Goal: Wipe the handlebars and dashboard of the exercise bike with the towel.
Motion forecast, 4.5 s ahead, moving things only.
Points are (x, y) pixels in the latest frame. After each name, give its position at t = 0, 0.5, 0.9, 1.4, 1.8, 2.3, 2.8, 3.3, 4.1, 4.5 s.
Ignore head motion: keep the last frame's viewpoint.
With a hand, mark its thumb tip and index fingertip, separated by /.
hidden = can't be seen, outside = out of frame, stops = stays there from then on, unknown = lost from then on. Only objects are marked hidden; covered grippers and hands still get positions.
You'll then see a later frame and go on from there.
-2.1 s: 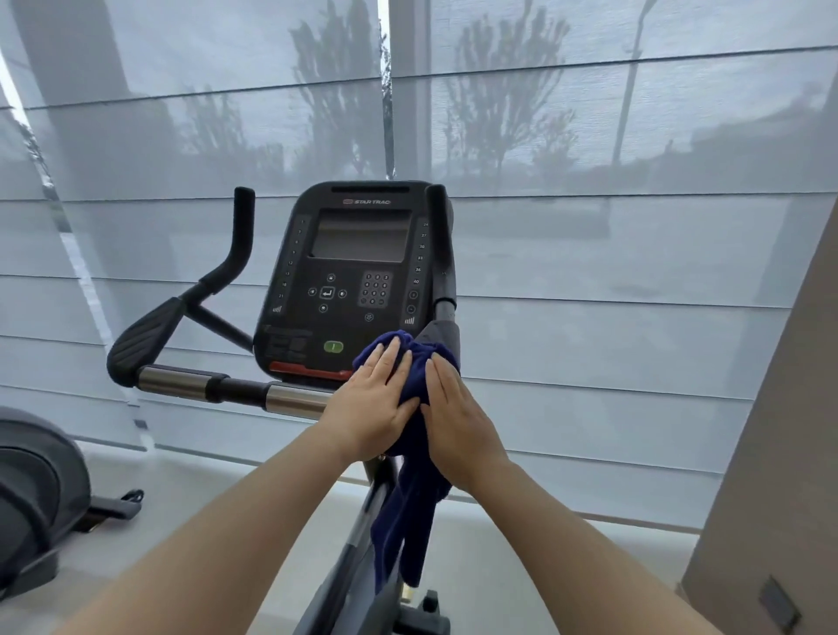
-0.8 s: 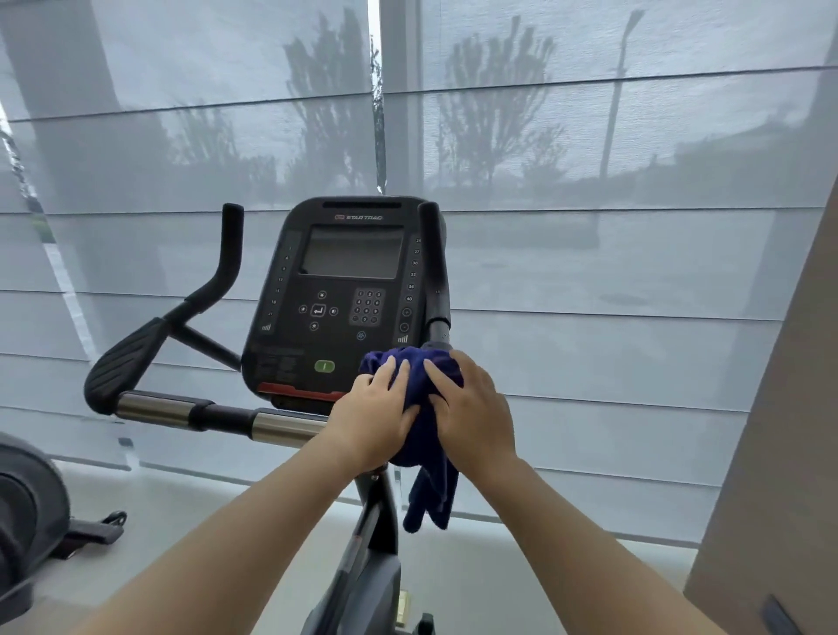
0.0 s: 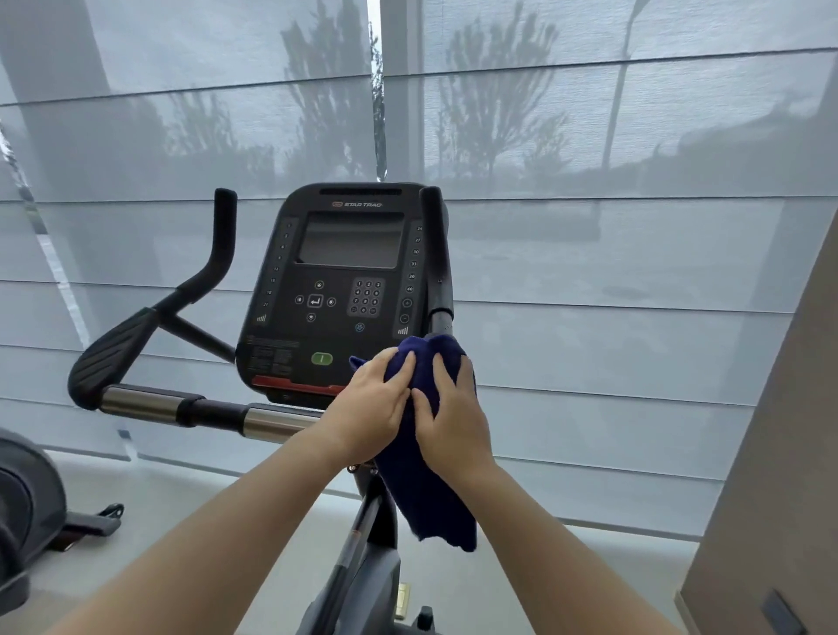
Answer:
blue towel: (411, 439) (433, 359) (435, 328) (415, 309) (411, 294) (430, 300) (444, 248) (450, 268) (439, 240) (448, 273)
left hand: (406, 384)/(413, 349) (419, 309)/(428, 290) (434, 305)/(438, 276) (409, 253)/(428, 214) (398, 233)/(430, 183) (424, 252)/(432, 210) (428, 218)/(418, 194) (438, 257)/(436, 215) (426, 247)/(430, 196) (435, 284)/(439, 249)
right hand: (418, 386)/(433, 348) (449, 308)/(439, 287) (438, 292)/(447, 269) (417, 299)/(441, 260) (422, 268)/(448, 240) (448, 277)/(434, 271) (452, 212)/(459, 178) (448, 263)/(448, 223) (440, 234)/(446, 195) (449, 277)/(439, 247)

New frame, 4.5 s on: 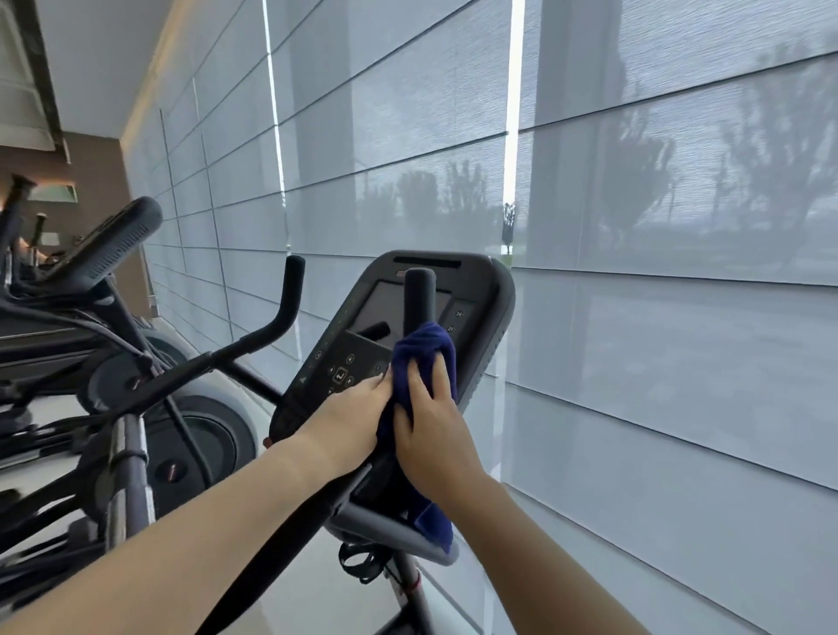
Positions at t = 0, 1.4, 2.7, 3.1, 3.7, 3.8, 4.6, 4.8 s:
blue towel: (409, 393) (424, 460) (427, 457) (401, 493) outside outside outside outside
left hand: (380, 405)/(410, 355) (416, 426)/(384, 394) (412, 435)/(361, 395) (383, 454)/(357, 405) (121, 603)/(174, 537) (110, 629)/(171, 531) (88, 612)/(126, 564) (61, 620)/(92, 591)
right hand: (399, 400)/(404, 353) (415, 377)/(400, 373) (404, 402)/(367, 384) (394, 441)/(370, 409) (131, 578)/(147, 529) (108, 603)/(144, 538) (110, 608)/(137, 566) (98, 606)/(117, 567)

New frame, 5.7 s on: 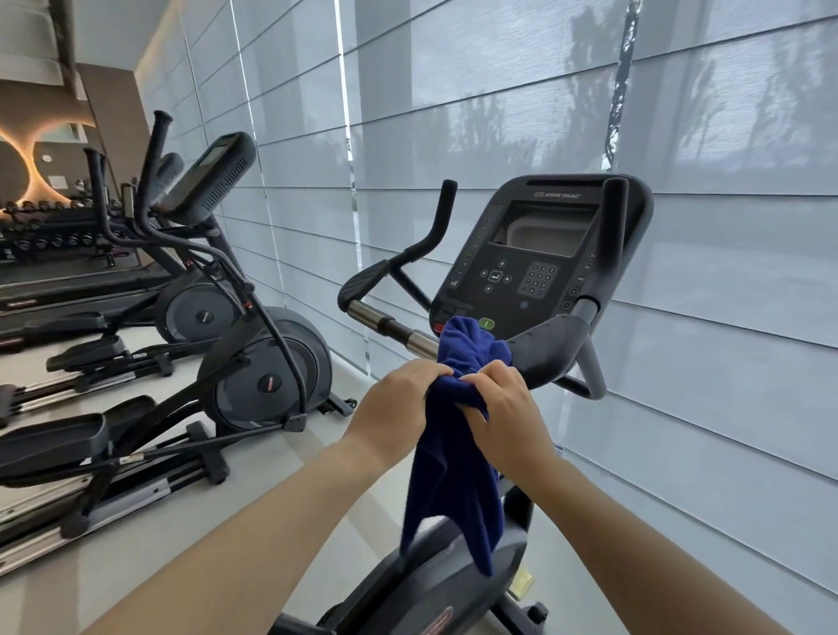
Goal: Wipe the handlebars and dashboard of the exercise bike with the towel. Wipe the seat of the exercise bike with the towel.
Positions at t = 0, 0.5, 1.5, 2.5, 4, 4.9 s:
blue towel: (452, 426) (429, 462) (325, 473) (211, 551) (145, 536) (272, 459)
left hand: (428, 384)/(451, 366) (400, 382)/(420, 373) (308, 419)/(319, 409) (252, 453)/(247, 468) (132, 544)/(183, 520) (303, 431)/(302, 440)
right hand: (469, 403)/(458, 380) (441, 404)/(433, 394) (362, 452)/(353, 441) (249, 575)/(270, 570) (161, 524)/(173, 508) (285, 473)/(284, 455)

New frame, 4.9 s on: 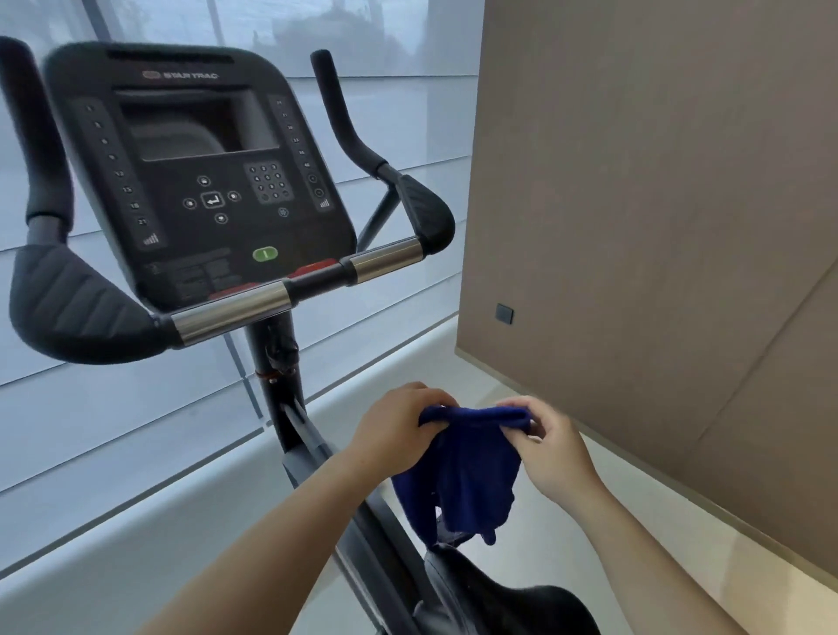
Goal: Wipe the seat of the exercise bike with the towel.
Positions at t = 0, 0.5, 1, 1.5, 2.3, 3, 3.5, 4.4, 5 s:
blue towel: (465, 465) (479, 578) (454, 591) (460, 593) (482, 600) (485, 615) (492, 617) stops
left hand: (443, 411)/(461, 408) (450, 563)/(471, 560) (464, 574)/(482, 532) (467, 577)/(483, 537) (466, 626)/(487, 591) (428, 575)/(468, 549) (451, 572)/(485, 544) (449, 614)/(484, 575) (459, 607)/(484, 559)
right hand: (503, 422)/(494, 415) (510, 618)/(493, 598) (478, 559)/(485, 550) (478, 562)/(489, 558) outside (463, 565)/(498, 566) (481, 543)/(481, 573) (475, 582)/(512, 559) (480, 576)/(498, 569)

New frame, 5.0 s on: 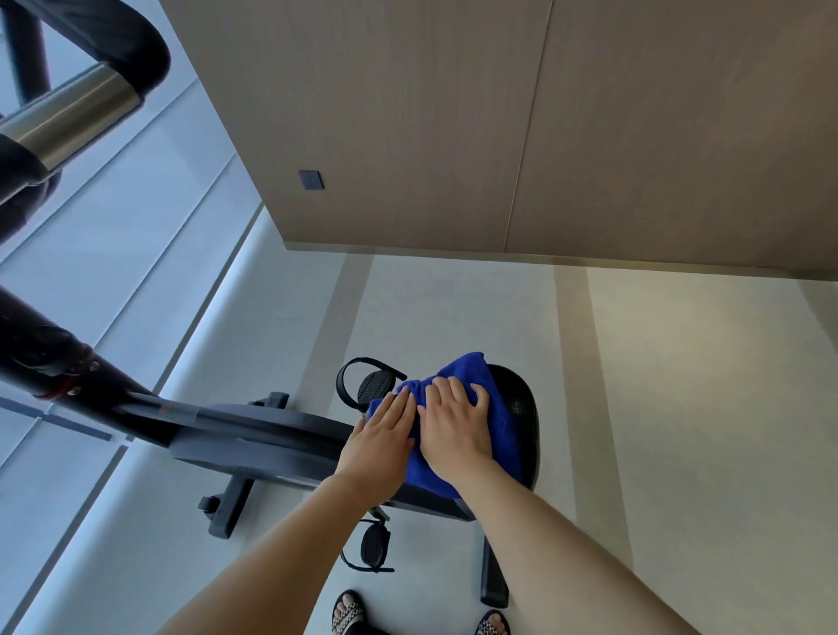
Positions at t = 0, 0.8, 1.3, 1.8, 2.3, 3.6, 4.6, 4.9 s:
blue towel: (443, 426) (477, 440) (478, 412) (480, 407) (487, 414) (496, 428) (488, 426) (498, 440)
left hand: (414, 435)/(413, 388) (460, 444)/(454, 394) (448, 412)/(435, 372) (452, 397)/(445, 365) (464, 406)/(445, 368) (487, 412)/(453, 384) (501, 429)/(457, 416) (534, 458)/(484, 448)
right hand: (417, 402)/(428, 387) (457, 418)/(476, 375) (452, 377)/(458, 354) (453, 368)/(457, 358) (475, 399)/(462, 369) (486, 397)/(461, 368) (498, 415)/(467, 396) (531, 443)/(491, 425)

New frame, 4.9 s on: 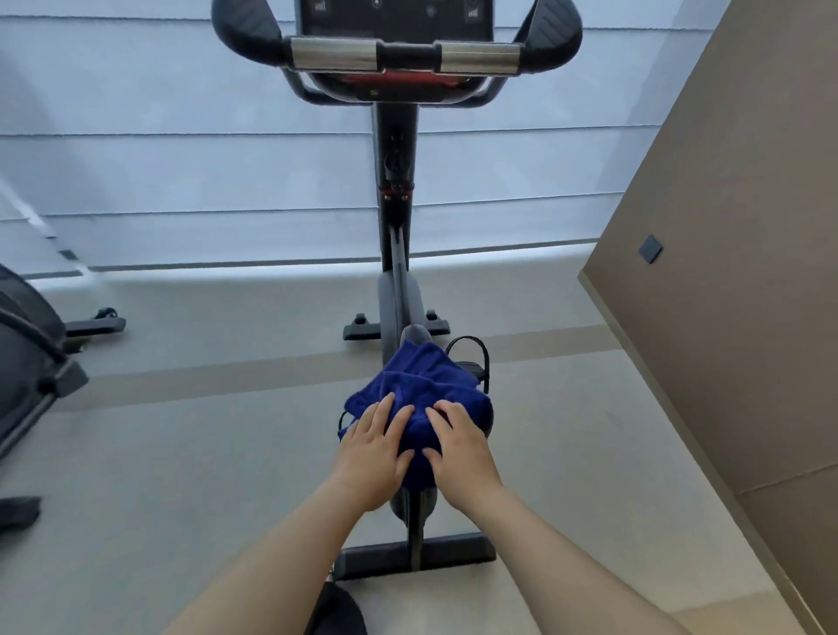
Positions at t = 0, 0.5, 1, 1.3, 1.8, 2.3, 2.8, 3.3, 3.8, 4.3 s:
blue towel: (416, 408) (415, 409) (416, 389) (412, 371) (409, 372) (412, 399) (420, 416) (443, 417) stops
left hand: (412, 444)/(407, 399) (414, 434)/(408, 390) (412, 386)/(417, 358) (411, 357)/(416, 322) (409, 356)/(419, 324) (400, 400)/(414, 369) (420, 460)/(421, 412) (461, 444)/(468, 393) (471, 437)/(475, 386) (439, 412)/(456, 394)
right hand: (424, 441)/(426, 401) (421, 432)/(422, 390) (421, 376)/(424, 344) (418, 357)/(428, 325) (418, 355)/(427, 327) (412, 399)/(417, 381) (443, 449)/(433, 418) (483, 441)/(475, 399) (491, 435)/(478, 390) (469, 412)/(454, 390)

